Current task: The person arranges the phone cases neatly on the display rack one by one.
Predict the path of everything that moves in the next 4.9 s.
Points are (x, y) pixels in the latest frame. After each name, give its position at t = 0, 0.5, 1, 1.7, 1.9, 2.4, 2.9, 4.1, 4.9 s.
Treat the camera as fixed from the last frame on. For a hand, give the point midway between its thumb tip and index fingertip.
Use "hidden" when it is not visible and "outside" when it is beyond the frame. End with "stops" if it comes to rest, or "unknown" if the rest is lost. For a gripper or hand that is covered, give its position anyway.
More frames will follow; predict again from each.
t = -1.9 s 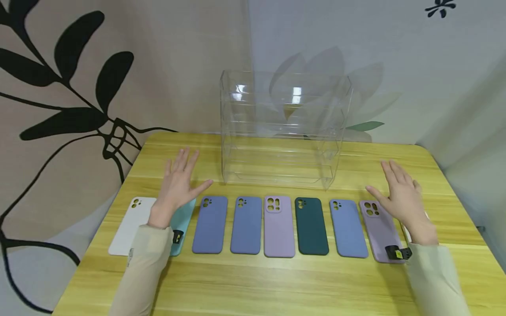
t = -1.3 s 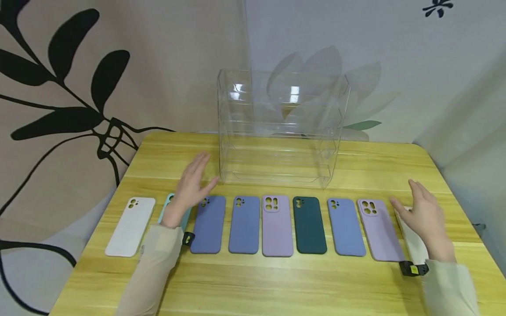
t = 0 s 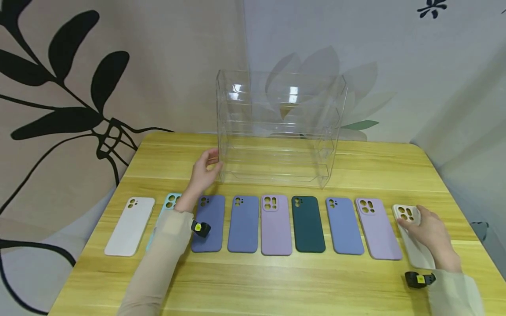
cream white phone case: (414, 236) (414, 236) (413, 236) (410, 224) (407, 219) (391, 205) (374, 192) (325, 162) (279, 136)
right hand: (405, 212) (403, 214) (402, 214) (399, 200) (396, 194) (382, 182) (366, 168) (316, 140) (273, 115)

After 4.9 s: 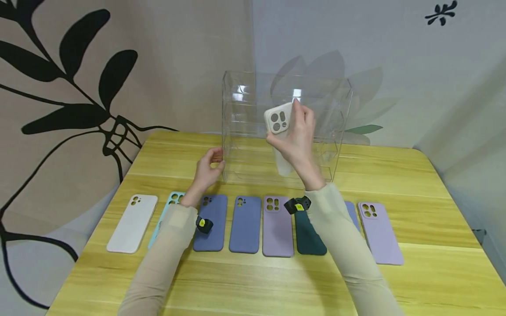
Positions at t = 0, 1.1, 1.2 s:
cream white phone case: (285, 138) (256, 86) (256, 87)
right hand: (279, 117) (254, 64) (253, 64)

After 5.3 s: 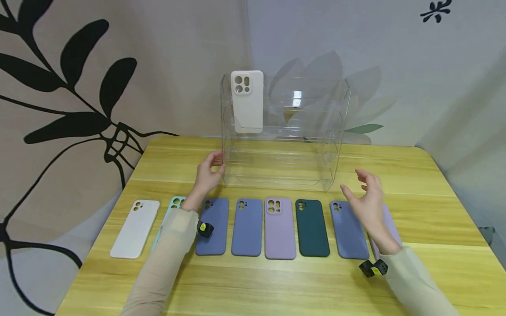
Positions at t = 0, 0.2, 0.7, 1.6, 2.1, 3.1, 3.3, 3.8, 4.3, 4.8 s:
lilac phone case: (385, 233) (385, 233) (385, 233) (383, 232) (383, 233) (379, 216) (377, 212) (368, 193) (350, 174) (322, 147)
right hand: (344, 179) (355, 185) (371, 202) (369, 212) (370, 213) (369, 195) (368, 190) (362, 173) (345, 155) (317, 129)

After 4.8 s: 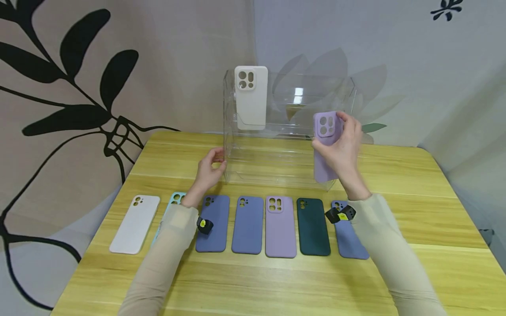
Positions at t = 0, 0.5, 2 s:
lilac phone case: (328, 147) (305, 117) (291, 97)
right hand: (321, 127) (301, 95) (290, 76)

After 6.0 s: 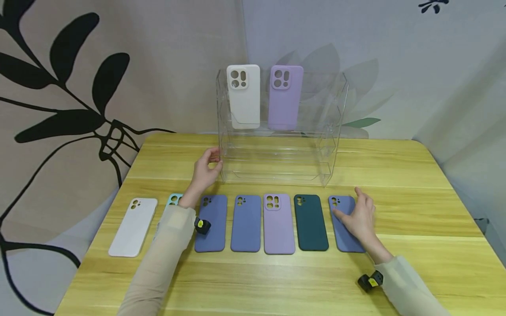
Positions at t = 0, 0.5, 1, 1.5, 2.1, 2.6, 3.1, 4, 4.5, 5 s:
periwinkle blue phone case: (347, 224) (347, 224) (348, 225) (351, 216) (351, 200) (343, 179) (329, 150) (329, 82) (326, 85) (322, 94)
right hand: (341, 199) (338, 201) (339, 201) (345, 192) (345, 177) (340, 157) (328, 128) (330, 57) (326, 63) (316, 73)

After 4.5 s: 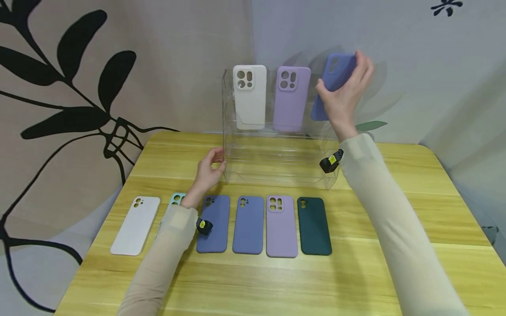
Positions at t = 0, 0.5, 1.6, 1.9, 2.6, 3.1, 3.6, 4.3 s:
periwinkle blue phone case: (334, 87) (329, 96) (326, 105) stops
right hand: (334, 64) (324, 74) (321, 85) (322, 85) (331, 94) (330, 121) (327, 149) (315, 186)

